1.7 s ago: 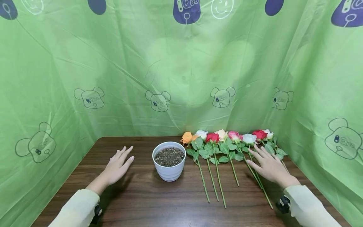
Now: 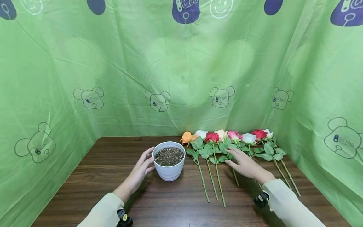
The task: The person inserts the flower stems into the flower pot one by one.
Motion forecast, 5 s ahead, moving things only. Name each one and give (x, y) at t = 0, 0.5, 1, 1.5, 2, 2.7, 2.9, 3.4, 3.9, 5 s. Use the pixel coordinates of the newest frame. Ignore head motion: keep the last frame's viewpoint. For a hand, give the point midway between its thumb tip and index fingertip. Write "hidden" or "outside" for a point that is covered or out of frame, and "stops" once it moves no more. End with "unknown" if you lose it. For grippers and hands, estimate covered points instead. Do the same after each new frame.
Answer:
orange rose with stem: (196, 156) (196, 156) (196, 156) (196, 156) (196, 155) (197, 146) (197, 141) (192, 122) (185, 104) (169, 105)
right hand: (225, 157) (210, 162) (201, 171) (199, 173) (200, 174) (201, 168) (201, 164) (195, 149) (183, 133) (164, 133)

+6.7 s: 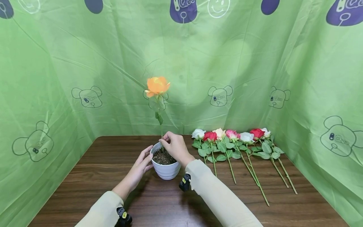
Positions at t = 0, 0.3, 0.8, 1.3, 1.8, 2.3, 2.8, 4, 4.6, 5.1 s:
orange rose with stem: (159, 110) (161, 114) (154, 113) (153, 115) (149, 115) stops
white rose with stem: (204, 153) (204, 153) (204, 153) (204, 153) (204, 153) (204, 153) (204, 153) (199, 151) (199, 134) (191, 115)
right hand: (160, 141) (160, 141) (158, 141) (157, 139) (165, 139) (182, 144) (200, 164) (205, 172) (203, 160) (194, 145)

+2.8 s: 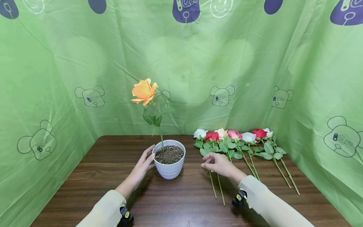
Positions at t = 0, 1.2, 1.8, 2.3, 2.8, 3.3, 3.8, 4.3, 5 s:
white rose with stem: (205, 151) (201, 151) (202, 135) (192, 115) (190, 94) (181, 93) (176, 101) (174, 104) (173, 108)
right hand: (202, 164) (207, 172) (204, 160) (196, 144) (185, 128) (174, 127) (169, 131) (168, 133) (168, 137)

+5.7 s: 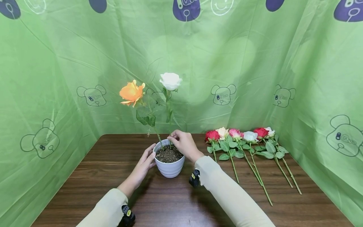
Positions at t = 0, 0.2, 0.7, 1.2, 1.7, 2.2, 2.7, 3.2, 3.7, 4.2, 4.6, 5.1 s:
right hand: (168, 138) (168, 140) (168, 140) (167, 140) (167, 140) (168, 140) (168, 142) (168, 142) (167, 140) (170, 138) (176, 139) (189, 145)

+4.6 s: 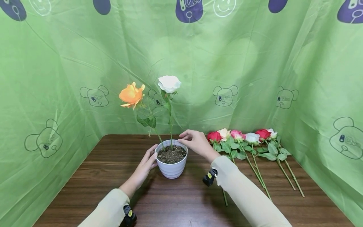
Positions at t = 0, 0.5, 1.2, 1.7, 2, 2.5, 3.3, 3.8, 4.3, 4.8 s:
red rose with stem: (216, 148) (216, 148) (216, 148) (216, 148) (216, 148) (214, 159) (212, 149) (212, 135) (209, 121) (204, 105)
right hand: (178, 140) (190, 146) (210, 161) (218, 173) (218, 176) (219, 181) (216, 172) (214, 162) (208, 153) (200, 140)

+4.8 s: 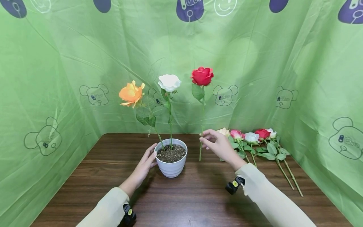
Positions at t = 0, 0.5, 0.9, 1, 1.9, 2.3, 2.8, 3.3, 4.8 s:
red rose with stem: (204, 104) (200, 94) (200, 94) (197, 96) (186, 102) (185, 106) (181, 106) (180, 106) (183, 110)
right hand: (200, 139) (193, 130) (188, 128) (186, 128) (179, 133) (178, 136) (175, 136) (176, 135) (176, 141)

